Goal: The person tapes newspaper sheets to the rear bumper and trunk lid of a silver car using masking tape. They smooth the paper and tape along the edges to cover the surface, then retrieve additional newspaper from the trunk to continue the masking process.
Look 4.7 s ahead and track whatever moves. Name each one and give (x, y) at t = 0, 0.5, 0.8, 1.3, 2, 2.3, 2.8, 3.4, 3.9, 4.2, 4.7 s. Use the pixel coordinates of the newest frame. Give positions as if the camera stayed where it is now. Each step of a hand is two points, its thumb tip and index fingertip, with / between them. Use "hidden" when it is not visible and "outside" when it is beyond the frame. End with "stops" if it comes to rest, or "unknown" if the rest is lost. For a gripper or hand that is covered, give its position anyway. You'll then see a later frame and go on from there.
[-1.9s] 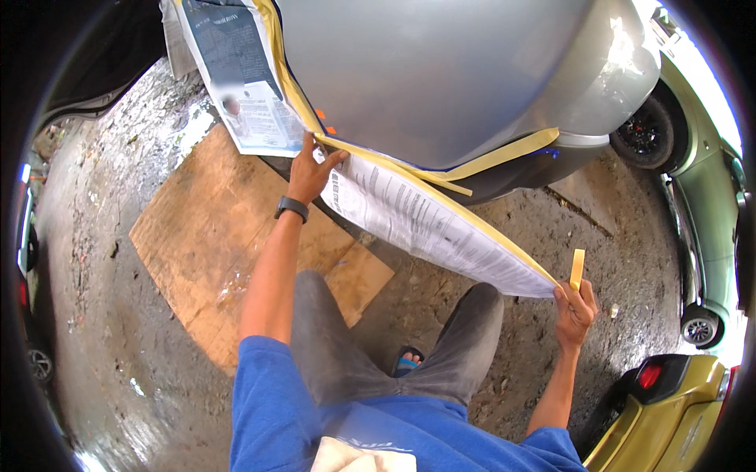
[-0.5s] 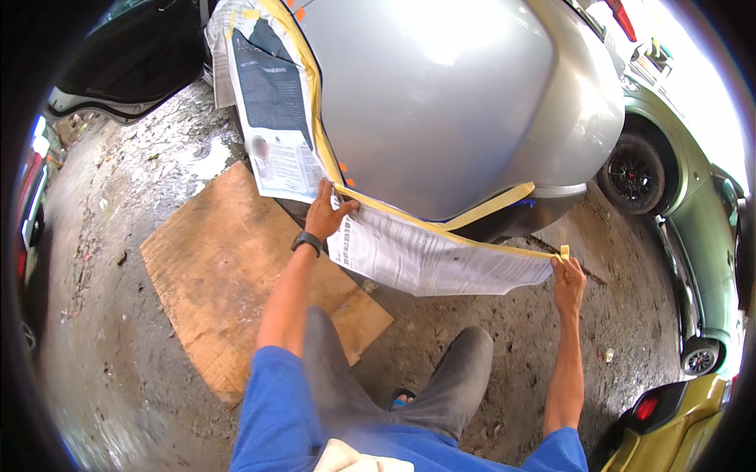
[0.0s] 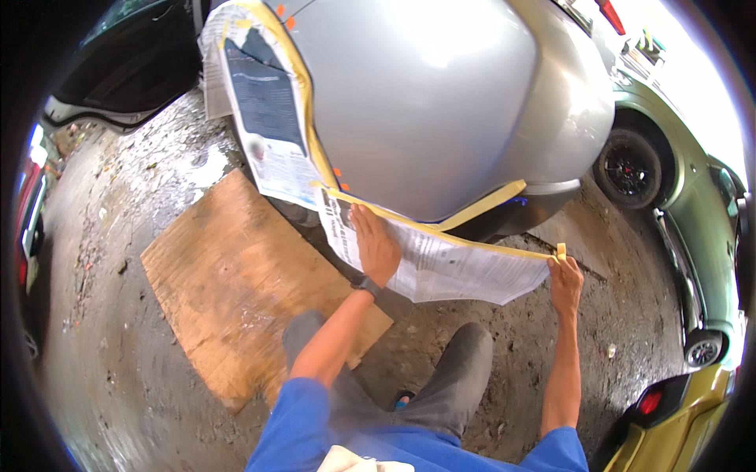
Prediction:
printed newspaper sheet with taped edge: (432, 264) (428, 260) (420, 256) (423, 250) (472, 266) (475, 273) (423, 248) (424, 259) stops
roll of yellow masking tape: (561, 251) (557, 241) (546, 226) (552, 240) (551, 254) (544, 229) (554, 259) (568, 247) (496, 343) (492, 340) (486, 342)
left hand: (384, 236)/(361, 207) (463, 267)/(439, 236) (451, 287)/(466, 261) (451, 256)/(477, 242) (461, 253)/(476, 243) (468, 248)/(496, 237) (495, 248)/(515, 229) (346, 209)/(331, 193) (333, 205)/(313, 178) (329, 205)/(306, 178) (317, 218)/(314, 189)
right hand: (551, 260)/(555, 264) (547, 249)/(550, 249) (534, 228)/(536, 232) (535, 242)/(538, 243) (531, 258)/(542, 248) (529, 232)/(533, 229) (537, 230)/(554, 232) (560, 221)/(566, 220) (478, 343)/(489, 338) (474, 342)/(484, 337) (468, 344)/(480, 338)

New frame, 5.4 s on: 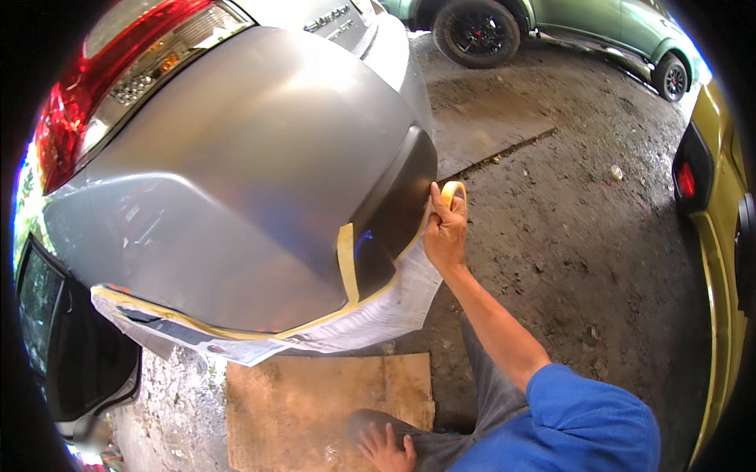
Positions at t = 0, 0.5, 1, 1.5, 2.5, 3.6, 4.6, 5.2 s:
roll of yellow masking tape: (454, 196) (453, 197) (464, 254) (495, 307) (519, 308) hidden hidden outside
left hand: (407, 436)/(386, 424) (402, 441)/(382, 429) (413, 437)/(394, 426) (411, 312)/(382, 292) (333, 370)/(300, 349) outside unknown
right hand: (432, 207)/(430, 187) (435, 210)/(430, 186) (443, 276)/(444, 240) (490, 328)/(477, 304) (510, 329)/(500, 307) (533, 383)/(509, 373) outside outside

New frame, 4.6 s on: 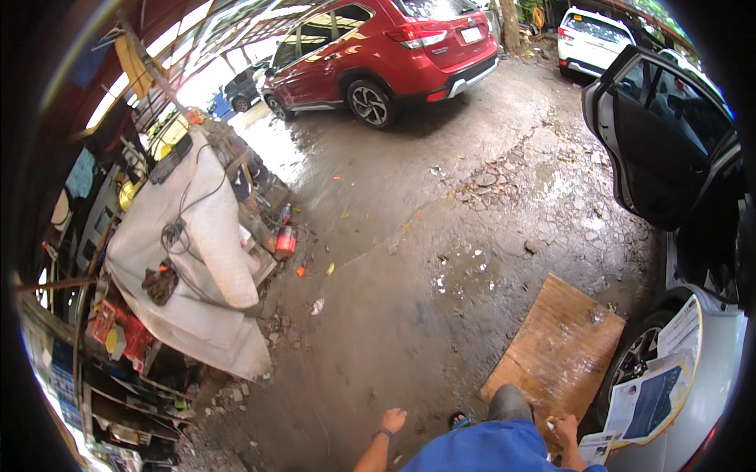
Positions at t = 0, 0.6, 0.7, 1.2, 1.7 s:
roll of yellow masking tape: hidden (533, 252) (502, 221) (445, 176) (642, 193)
left hand: (406, 414)/(400, 411) (409, 341)/(407, 346) (398, 309)/(400, 316) (443, 175)/(453, 181) (492, 197)/(491, 204)
right hand: (551, 421)/(553, 425) (523, 258)/(526, 259) (496, 224)/(500, 227) (432, 185)/(437, 184) (652, 198)/(645, 200)

